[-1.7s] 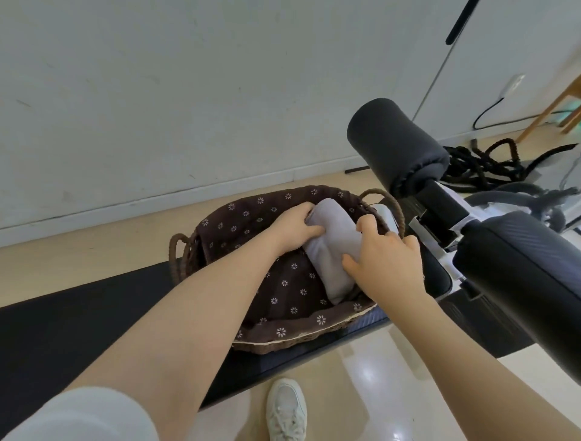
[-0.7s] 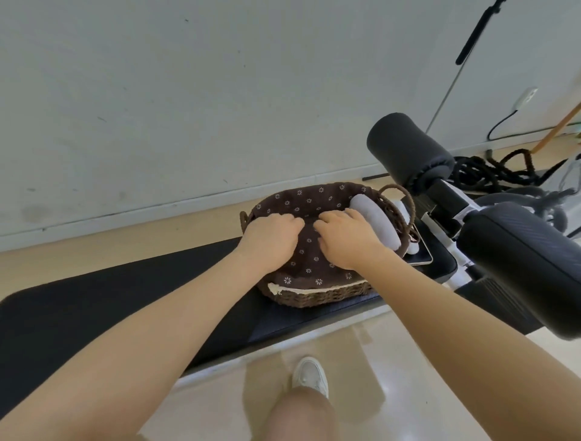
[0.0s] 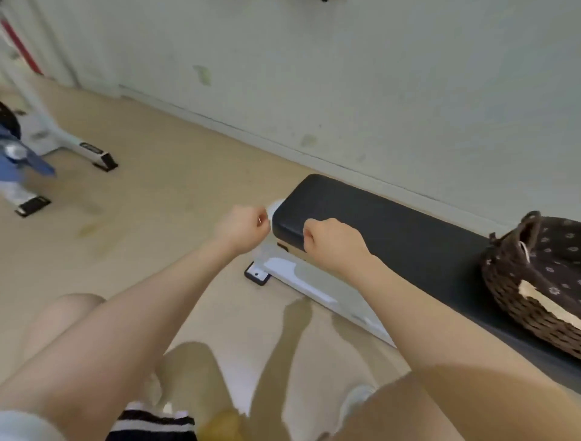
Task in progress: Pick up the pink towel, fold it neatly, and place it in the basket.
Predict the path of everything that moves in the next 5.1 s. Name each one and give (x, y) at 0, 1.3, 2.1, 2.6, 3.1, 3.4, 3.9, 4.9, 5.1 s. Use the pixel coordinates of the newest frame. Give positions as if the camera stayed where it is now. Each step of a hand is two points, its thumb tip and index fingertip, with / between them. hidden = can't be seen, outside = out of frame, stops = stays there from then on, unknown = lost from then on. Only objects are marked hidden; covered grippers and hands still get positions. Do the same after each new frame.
left hand: (264, 217)/(264, 222) outside outside outside outside outside outside outside outside
right hand: (312, 231)/(311, 236) outside outside outside outside outside outside outside outside

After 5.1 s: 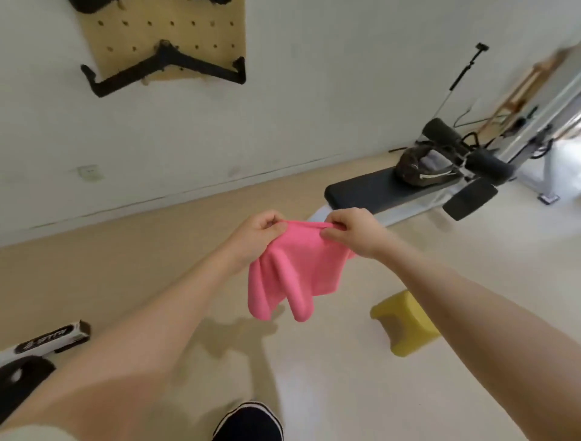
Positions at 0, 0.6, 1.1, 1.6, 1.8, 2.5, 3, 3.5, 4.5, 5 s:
pink towel: (298, 264) (398, 183) (395, 170) (369, 185) (361, 195) (360, 189) (353, 209) (361, 204) (365, 204) (366, 201)
left hand: (286, 226)/(286, 232) (394, 162)/(388, 167) (376, 177)/(372, 170) (341, 175)/(337, 177) (329, 184)/(323, 181) (340, 212)/(338, 211) (338, 205)/(333, 207) (363, 199)/(358, 194) (372, 186)/(361, 178) (374, 187)/(361, 177)
right hand: (320, 230)/(328, 237) (419, 168)/(427, 175) (407, 177)/(411, 171) (372, 170)/(373, 173) (364, 172)/(362, 174) (336, 205)/(325, 209) (332, 187)/(328, 186) (371, 194)/(366, 183) (385, 176)/(381, 175) (380, 177)/(383, 174)

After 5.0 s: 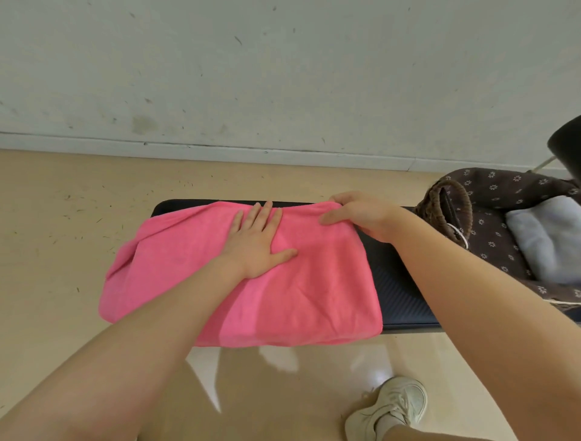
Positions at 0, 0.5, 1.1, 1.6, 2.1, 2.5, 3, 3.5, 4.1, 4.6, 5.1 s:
pink towel: (259, 280) (254, 281) (247, 284) (207, 296) (205, 299) (180, 305) (191, 296) (143, 313) (251, 275) (290, 276) (291, 281)
left hand: (295, 248)/(279, 204) (281, 233)/(272, 203) (215, 215)/(229, 187) (88, 287)/(88, 280) (108, 291)/(104, 303) (64, 279)/(62, 283) (40, 293)/(16, 308) outside (274, 313)/(273, 316) (384, 335)/(392, 331) (246, 206)/(264, 199)
right hand: (320, 225)/(325, 219) (354, 217)/(352, 201) (262, 211)/(256, 192) (105, 247)/(125, 237) (110, 225)/(93, 220) (75, 270)/(70, 273) (121, 182)/(129, 177) (71, 134)/(51, 135) (311, 164)/(303, 171) (366, 194)/(366, 196) (365, 212)/(363, 207)

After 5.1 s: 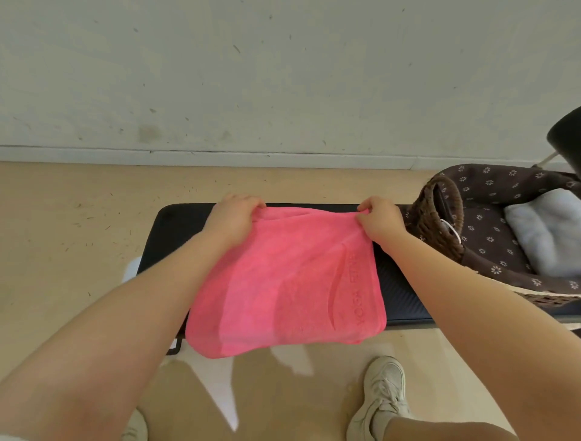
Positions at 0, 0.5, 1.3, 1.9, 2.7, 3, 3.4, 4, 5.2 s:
pink towel: (290, 280) (289, 280) (288, 278) (281, 274) (284, 283) (290, 287) (291, 289) (291, 301) (296, 306)
left hand: (245, 208)/(263, 201) (228, 199)/(225, 207) (226, 197)/(227, 197) (271, 263)/(257, 230) (208, 314)/(181, 309) (208, 329)/(204, 362) (236, 338)/(234, 329) (223, 360)/(222, 355) (196, 317)/(192, 331)
right hand: (362, 211)/(360, 206) (356, 215)/(354, 215) (353, 213)/(351, 212) (372, 267)/(371, 278) (381, 300)/(391, 314) (396, 300)/(383, 301) (387, 328)/(397, 333) (379, 333)/(388, 331) (407, 315)/(390, 303)

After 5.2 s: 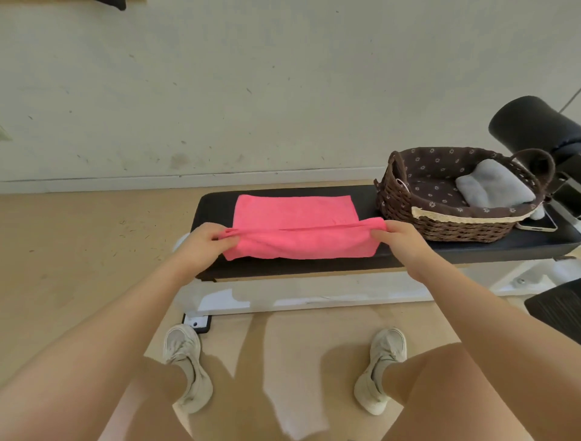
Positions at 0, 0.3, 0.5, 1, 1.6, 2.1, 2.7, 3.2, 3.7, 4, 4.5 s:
pink towel: (300, 229) (296, 215) (296, 216) (296, 216) (289, 212) (297, 216) (283, 213) (271, 207) (269, 214) (266, 211) (284, 215)
left hand: (237, 236)/(235, 248) (238, 190)/(245, 196) (243, 191)/(251, 196) (239, 191)/(237, 202) (281, 216)/(262, 191) (288, 221)/(262, 190) (327, 232)/(320, 195) (277, 210)/(287, 203) (241, 212)/(222, 211) (246, 204)/(247, 207) (289, 202)/(284, 194)
right hand: (372, 231)/(362, 228) (358, 185)/(355, 205) (353, 186)/(350, 201) (350, 188)/(353, 199) (285, 212)/(289, 196) (350, 212)/(364, 206) (324, 208)/(322, 198) (279, 215)/(284, 209) (275, 223)/(282, 195) (274, 221)/(281, 196) (289, 211)/(273, 204)

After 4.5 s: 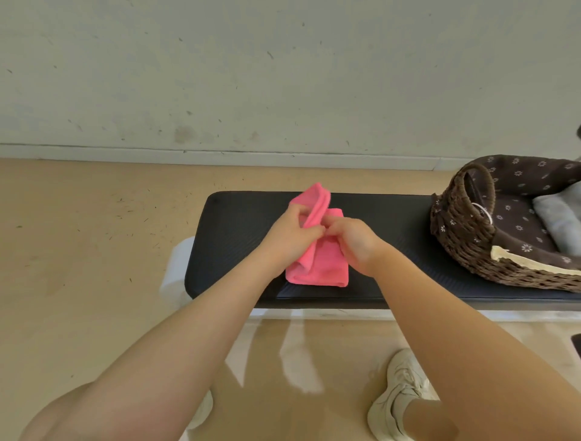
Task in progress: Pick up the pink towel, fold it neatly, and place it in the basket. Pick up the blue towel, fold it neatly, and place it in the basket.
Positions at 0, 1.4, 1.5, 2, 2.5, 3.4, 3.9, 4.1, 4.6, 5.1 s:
pink towel: (318, 244) (318, 237) (319, 235) (383, 222) (565, 179) outside (554, 218) (554, 218) (554, 218) hidden
left hand: (325, 224)/(317, 210) (314, 259)/(310, 229) (317, 246)/(312, 229) (359, 237)/(361, 211) (577, 130)/(569, 119) (512, 206)/(506, 197) (532, 212)/(509, 203) (540, 181)/(511, 181) (204, 300)/(194, 296) outside
right hand: (321, 233)/(301, 220) (310, 287)/(314, 246) (338, 293)/(333, 266) (424, 220)/(406, 209) outside (539, 213)/(523, 191) (543, 203)/(531, 199) (551, 164)/(533, 166) (256, 285)/(264, 294) outside

